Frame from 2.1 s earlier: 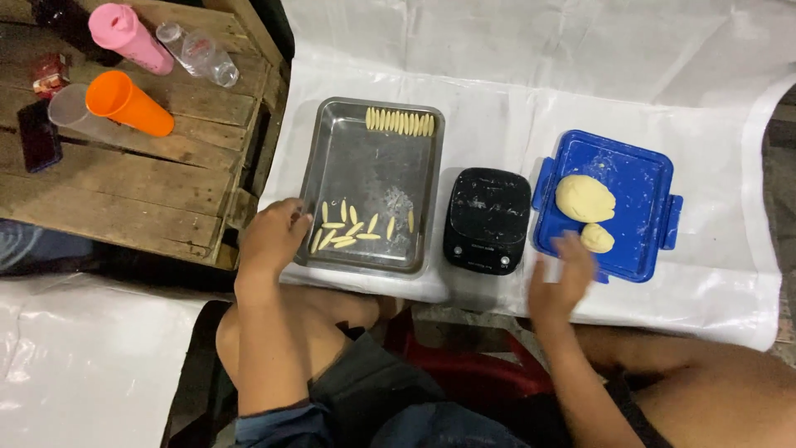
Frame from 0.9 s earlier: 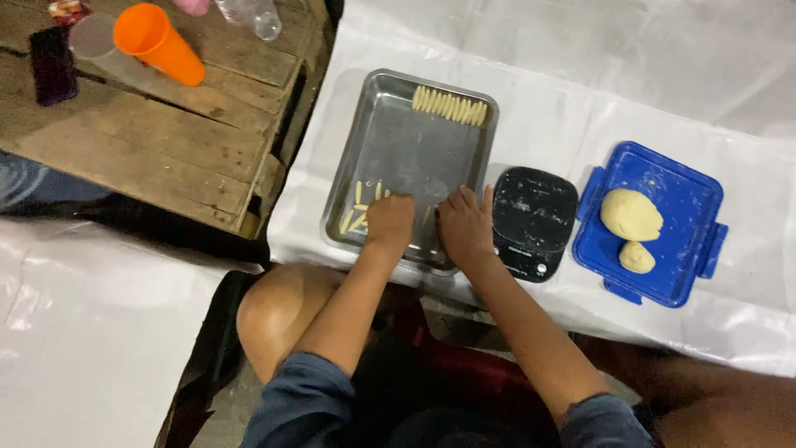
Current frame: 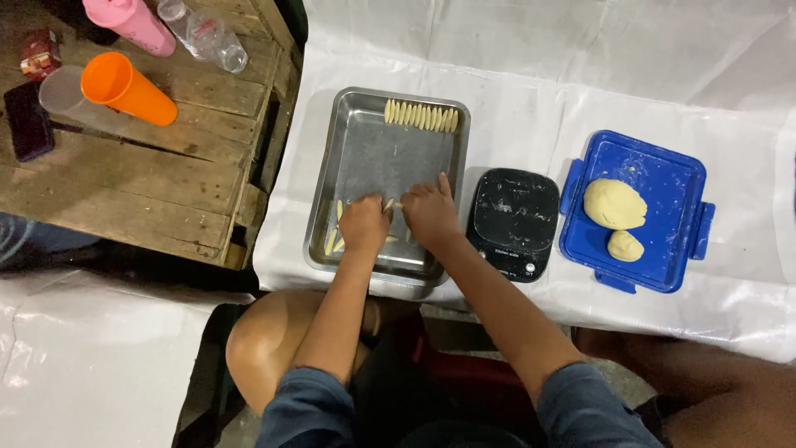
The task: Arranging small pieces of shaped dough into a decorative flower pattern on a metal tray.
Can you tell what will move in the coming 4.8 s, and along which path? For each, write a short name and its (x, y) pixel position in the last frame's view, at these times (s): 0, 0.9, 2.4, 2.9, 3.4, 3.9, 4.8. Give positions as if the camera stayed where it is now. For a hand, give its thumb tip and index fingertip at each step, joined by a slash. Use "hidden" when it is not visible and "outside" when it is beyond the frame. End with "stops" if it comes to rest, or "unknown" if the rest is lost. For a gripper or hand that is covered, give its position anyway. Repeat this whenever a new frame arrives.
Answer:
tapered dough piece: (408, 234) (408, 234) (401, 191) stops
tapered dough piece: hidden hidden (375, 207) (387, 199) stops
tapered dough piece: hidden hidden hidden hidden hidden (362, 208) (379, 181)
tapered dough piece: (391, 239) (391, 239) (391, 239) (391, 239) (391, 239) (380, 237) (400, 217)
left hand: (390, 213)/(381, 215) (369, 213)/(363, 210) (374, 216)/(371, 217) (382, 206)/(382, 206) (384, 207)/(388, 200) (357, 210)/(356, 208) (368, 186)/(368, 189)
right hand: (408, 208)/(409, 207) (416, 224)/(418, 220) (411, 190)/(412, 182) (432, 207)/(430, 196) (408, 201)/(395, 191) (389, 248)/(390, 238) (409, 226)/(412, 227)

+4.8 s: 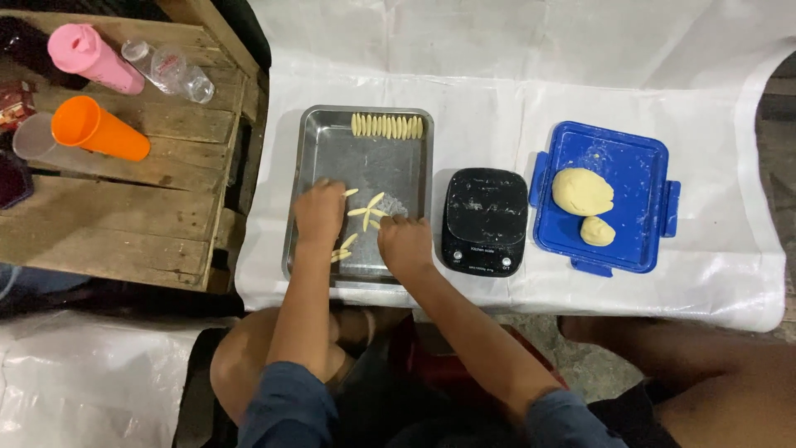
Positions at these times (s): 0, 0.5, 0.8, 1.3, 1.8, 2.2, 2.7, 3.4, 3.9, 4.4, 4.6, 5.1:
tapered dough piece: (350, 241) (350, 241) (350, 241) (350, 241) (350, 241) (350, 241) (351, 237) hidden hidden (380, 202) stops
left hand: (340, 197)/(341, 201) (348, 208)/(349, 210) (349, 207)/(354, 205) (351, 206)/(356, 208) (349, 202)/(357, 205) (351, 203)/(360, 207) (309, 224)/(314, 205) (323, 220)/(319, 198) (349, 218)/(353, 217) (365, 224)/(373, 213) (364, 226)/(371, 214) (316, 229)/(317, 237)
right hand: (385, 232)/(389, 233) (383, 229)/(388, 233) (380, 227)/(385, 229) (380, 228)/(386, 230) (388, 209)/(384, 193) (384, 215)/(375, 199) (350, 245)/(349, 245) (389, 208)/(388, 206) (391, 199)/(390, 199) (391, 195)/(392, 200) (398, 185)/(397, 192) (444, 294)/(453, 296)

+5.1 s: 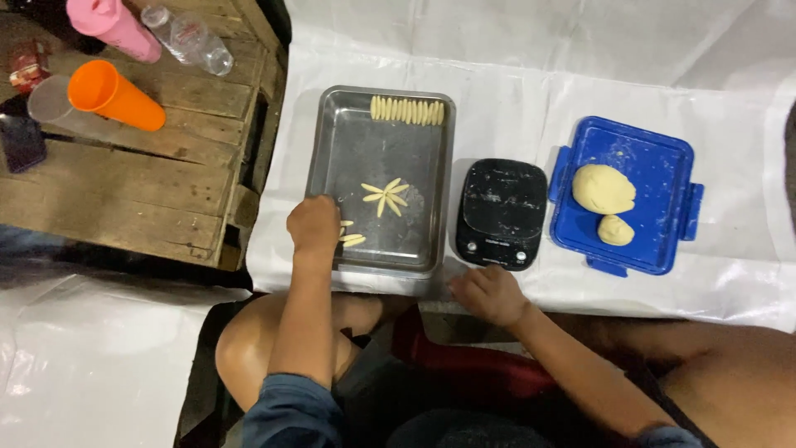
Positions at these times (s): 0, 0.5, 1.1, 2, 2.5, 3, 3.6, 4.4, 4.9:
tapered dough piece: hidden hidden (346, 206) (375, 181) stops
tapered dough piece: (346, 223) (346, 223) (346, 223) (346, 223) (346, 223) (346, 223) (346, 223) (346, 223) (357, 206)
left hand: (328, 216)/(328, 223) (325, 215)/(326, 221) (341, 213)/(339, 216) (379, 178)/(371, 176) (374, 181)/(367, 180) (364, 187)/(373, 177) (359, 190)/(359, 187) (327, 228)/(332, 224) (339, 224)/(343, 223)
right hand: (455, 288)/(464, 291) (468, 294)/(474, 291) (478, 296)/(485, 299) (475, 295)/(482, 296) (477, 295)/(483, 296) (475, 295)/(483, 297) (476, 295)/(482, 297) (474, 295)/(477, 295) (473, 291)/(475, 292)

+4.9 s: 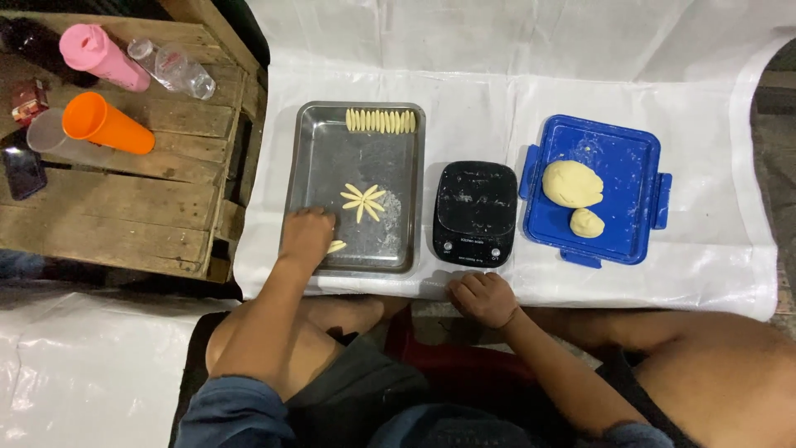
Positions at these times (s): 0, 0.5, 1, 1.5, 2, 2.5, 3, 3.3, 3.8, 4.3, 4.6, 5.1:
tapered dough piece: (336, 212) (347, 194) (359, 174) (356, 176) (361, 186) stops
tapered dough piece: (317, 245) (317, 245) (317, 245) (317, 245) (317, 245) (317, 245) (317, 245) (317, 245) (317, 245) (328, 231) (335, 223) (348, 208)
left hand: (324, 229)/(328, 228) (326, 231)/(326, 227) (361, 180)/(360, 173) (362, 180)/(358, 176) (352, 179)/(352, 176) (358, 178)/(354, 179) (362, 181)/(359, 180) (361, 183)/(359, 184) (322, 200)/(322, 202) (314, 249)/(317, 250) (319, 250)/(319, 243) (347, 199)/(344, 199)

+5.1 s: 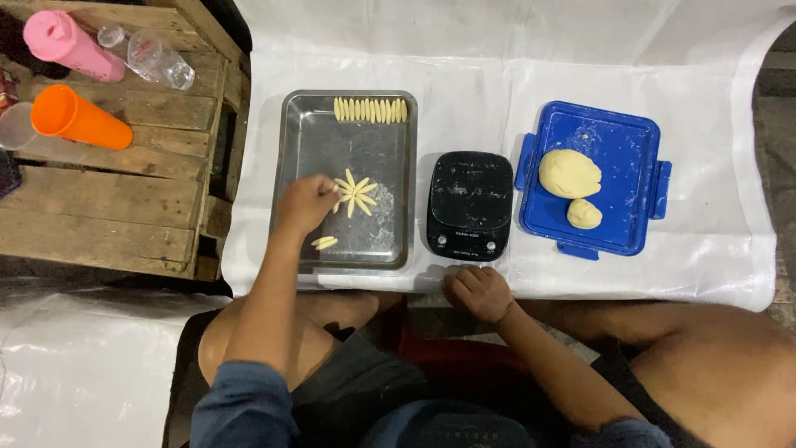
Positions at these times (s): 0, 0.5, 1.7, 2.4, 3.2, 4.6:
tapered dough piece: (337, 203) (358, 164) (362, 167) (360, 174) stops
tapered dough piece: (322, 240) (322, 240) (322, 240) (322, 240) hidden (331, 106)
tapered dough piece: (327, 244) (327, 244) (327, 244) (327, 244) (333, 238) (327, 106)
left hand: (337, 194)/(333, 193) (362, 165)/(358, 164) (364, 172)/(365, 171) (347, 167)/(355, 154) (327, 245)/(325, 242) (330, 110)/(329, 107)

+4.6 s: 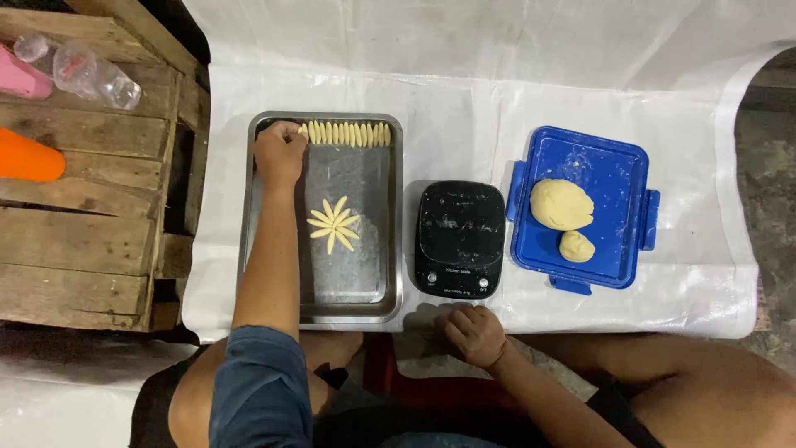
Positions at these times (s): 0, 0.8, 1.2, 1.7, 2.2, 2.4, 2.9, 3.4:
tapered dough piece: hidden hidden (269, 288) (280, 276) (292, 244) (282, 176) (291, 131) (294, 134)
left hand: (303, 134)/(301, 131) (274, 128)/(272, 114) (283, 242)/(280, 244) (269, 286)/(268, 294) (296, 253)/(290, 253) (282, 178)/(281, 180) (287, 134)/(291, 132) (281, 135)/(274, 126)

